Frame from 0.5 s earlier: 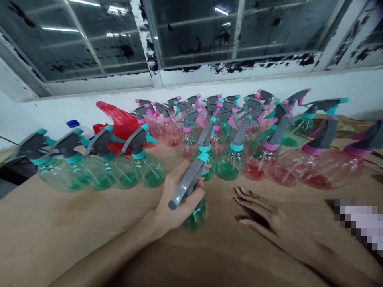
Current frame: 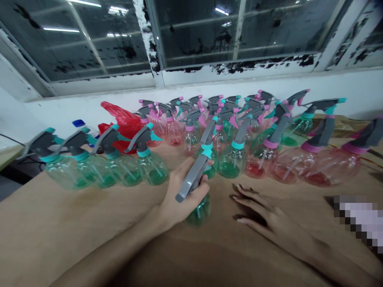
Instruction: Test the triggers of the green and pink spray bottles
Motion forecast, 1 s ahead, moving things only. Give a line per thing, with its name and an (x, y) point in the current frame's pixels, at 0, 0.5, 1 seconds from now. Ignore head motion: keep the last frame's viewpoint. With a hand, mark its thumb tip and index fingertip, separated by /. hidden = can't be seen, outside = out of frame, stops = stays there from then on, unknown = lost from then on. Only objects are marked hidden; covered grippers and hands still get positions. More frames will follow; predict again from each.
green spray bottle with grey trigger head: (196, 193) (198, 196) (182, 183)
left hand: (205, 179)/(211, 167) (218, 183)/(211, 168) (196, 181)/(188, 158)
right hand: (243, 220)/(234, 198) (195, 222)/(204, 183) (178, 198)/(187, 179)

